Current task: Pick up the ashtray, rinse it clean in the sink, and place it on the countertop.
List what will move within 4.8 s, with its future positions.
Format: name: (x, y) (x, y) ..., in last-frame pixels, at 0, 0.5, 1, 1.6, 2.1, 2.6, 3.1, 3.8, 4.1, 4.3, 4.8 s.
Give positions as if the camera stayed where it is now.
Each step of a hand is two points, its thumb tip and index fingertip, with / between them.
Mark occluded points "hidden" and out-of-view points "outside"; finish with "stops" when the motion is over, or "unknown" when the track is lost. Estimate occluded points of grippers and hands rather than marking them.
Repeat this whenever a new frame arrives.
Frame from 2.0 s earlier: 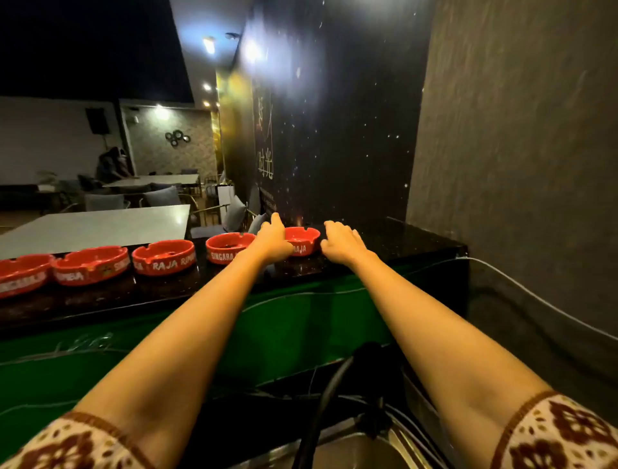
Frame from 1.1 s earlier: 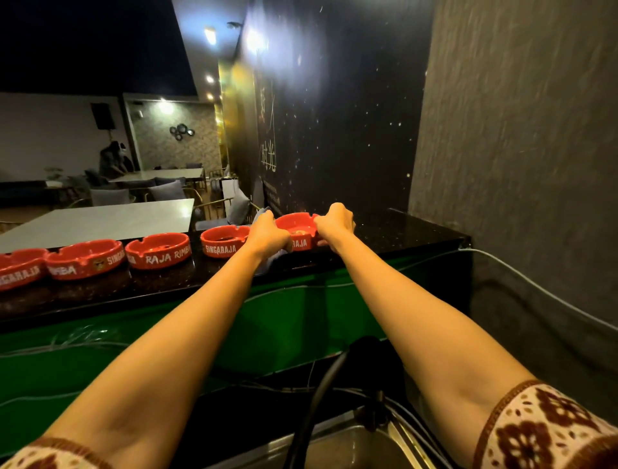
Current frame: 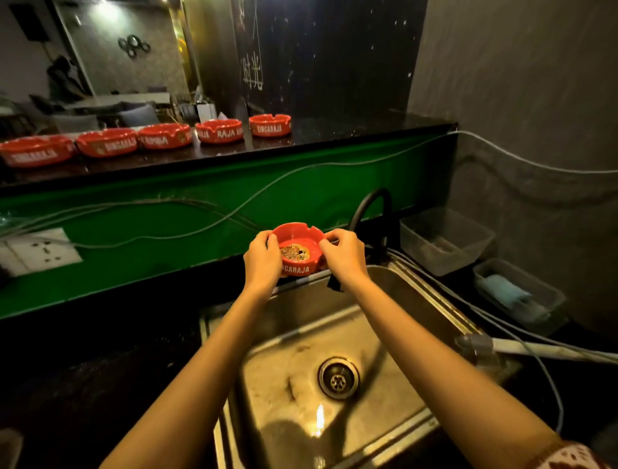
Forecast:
red ashtray: (296, 250) (294, 329) (322, 338) (334, 327) (331, 327) (335, 328) (331, 350) (326, 371) (331, 364) (335, 362) (347, 363)
left hand: (270, 234)/(277, 233) (273, 321)/(273, 310) (301, 331)/(303, 321) (312, 320)/(319, 305) (310, 320)/(311, 310) (313, 323)/(315, 311) (311, 344)/(312, 335) (306, 373)/(311, 368) (312, 364)/(311, 352) (322, 359)/(321, 347) (334, 357)/(333, 345)
right hand: (324, 242)/(319, 244) (317, 327)/(314, 320) (382, 294)/(379, 288) (376, 247)/(372, 249) (375, 248)/(372, 250) (369, 252)/(369, 249) (343, 331)/(339, 332) (341, 364)/(333, 352) (351, 362)/(342, 348) (354, 358)/(348, 353) (364, 361)/(360, 357)

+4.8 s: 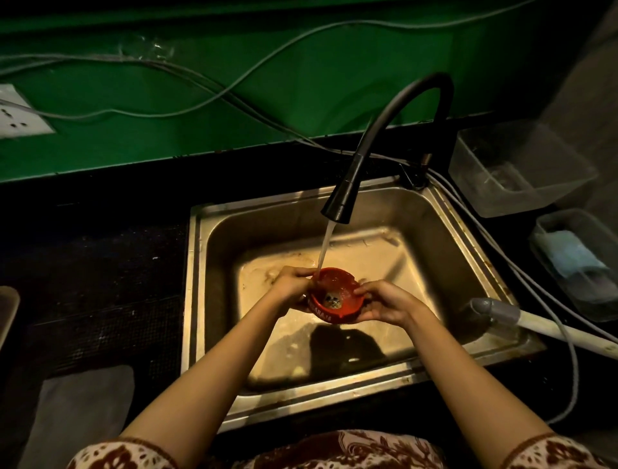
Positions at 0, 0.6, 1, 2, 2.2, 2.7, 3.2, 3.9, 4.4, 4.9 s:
red ashtray: (335, 295) (305, 285) (327, 280) (317, 272) (318, 267) (327, 262) (319, 269) (311, 287) (277, 301) (173, 254)
left hand: (320, 288)/(324, 274) (286, 281)/(293, 266) (309, 286)/(312, 274) (293, 272)/(299, 254) (293, 264)/(301, 261) (308, 269)/(311, 265) (303, 271)/(306, 252) (292, 297)/(292, 282) (258, 310)/(254, 305) (153, 261)/(151, 259)
right hand: (353, 297)/(351, 292) (323, 288)/(326, 281) (342, 273)/(344, 274) (334, 281)/(335, 261) (337, 279)/(337, 254) (345, 277)/(336, 251) (342, 265)/(334, 263) (328, 284)/(327, 274) (294, 291)/(292, 284) (187, 242)/(187, 238)

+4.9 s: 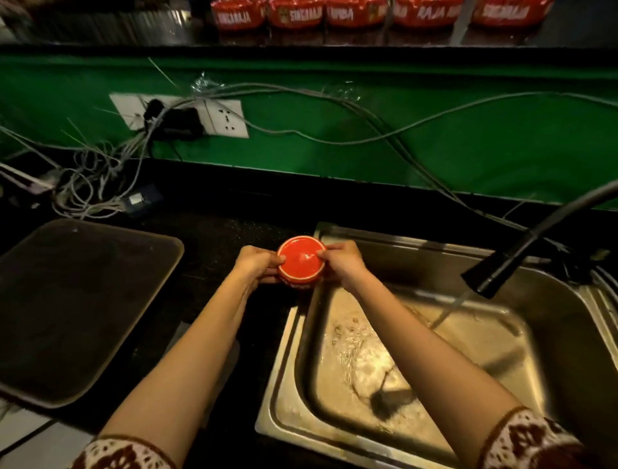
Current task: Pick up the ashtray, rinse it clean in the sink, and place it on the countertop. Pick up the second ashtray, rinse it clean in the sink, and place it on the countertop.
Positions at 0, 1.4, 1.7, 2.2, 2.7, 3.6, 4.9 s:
red ashtray: (301, 260) (254, 239) stops
red ashtray: (512, 12) (512, 12) (512, 12) (518, 4) outside (423, 173) (427, 353)
left hand: (282, 260)/(279, 257) (352, 167)/(353, 153) (455, 62)/(459, 40) (513, 8)/outside (523, 14)/outside (394, 162)/(416, 142) (398, 354)/(413, 333)
right hand: (313, 253)/(314, 250) (367, 175)/(366, 166) (500, 53)/(503, 49) outside outside (451, 185)/(453, 170) (453, 367)/(454, 347)

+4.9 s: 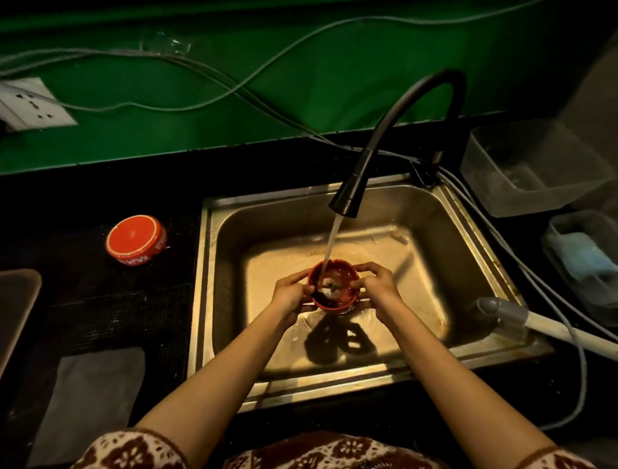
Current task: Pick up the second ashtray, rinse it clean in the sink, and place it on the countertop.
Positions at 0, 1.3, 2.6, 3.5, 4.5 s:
red ashtray: (334, 285) (321, 289) (303, 277) (328, 285) (316, 274)
left hand: (308, 296)/(317, 272) (298, 306)/(308, 294) (294, 256)/(287, 256) (304, 286)/(307, 288) (301, 280)/(306, 284)
right hand: (355, 288)/(351, 271) (337, 280)/(334, 265) (324, 288)/(313, 279) (343, 276)/(341, 268) (338, 279)/(324, 254)

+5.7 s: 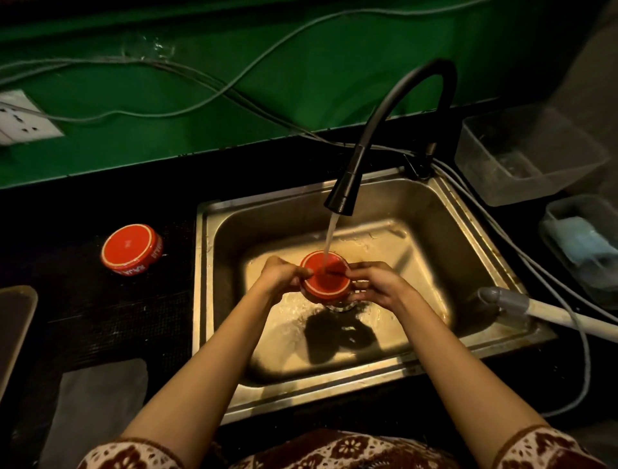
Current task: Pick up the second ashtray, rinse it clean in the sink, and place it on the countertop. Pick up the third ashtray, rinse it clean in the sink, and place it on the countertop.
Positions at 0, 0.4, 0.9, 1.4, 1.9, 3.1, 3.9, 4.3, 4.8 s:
red ashtray: (325, 276) (313, 288) (315, 282) (267, 280) (137, 292) (67, 259) stops
left hand: (310, 276)/(303, 276) (300, 298)/(297, 287) (298, 287)/(295, 268) (245, 284)/(240, 274) (118, 301)/(120, 300) (46, 261)/(46, 271) (63, 180)/(68, 166) outside outside
right hand: (343, 278)/(340, 273) (333, 285)/(329, 271) (332, 291)/(331, 272) (279, 283)/(279, 269) (151, 279)/(163, 271) (77, 243)/(95, 240) (76, 178)/(75, 179) outside outside

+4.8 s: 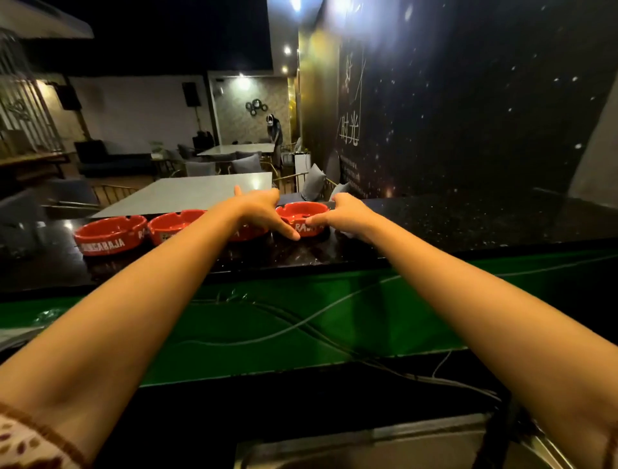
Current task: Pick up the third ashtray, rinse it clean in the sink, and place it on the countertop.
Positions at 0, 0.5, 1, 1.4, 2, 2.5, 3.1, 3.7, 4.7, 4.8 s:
red ashtray: (302, 219) (305, 216) (312, 231) (308, 387) outside outside outside outside outside outside
left hand: (299, 233)/(280, 198) (310, 232)/(290, 211) (303, 217)/(299, 224) (277, 394)/(297, 389) outside outside outside outside outside outside
right hand: (309, 218)/(324, 209) (324, 208)/(330, 199) (341, 240)/(339, 231) (348, 424)/(336, 400) outside outside outside outside outside outside

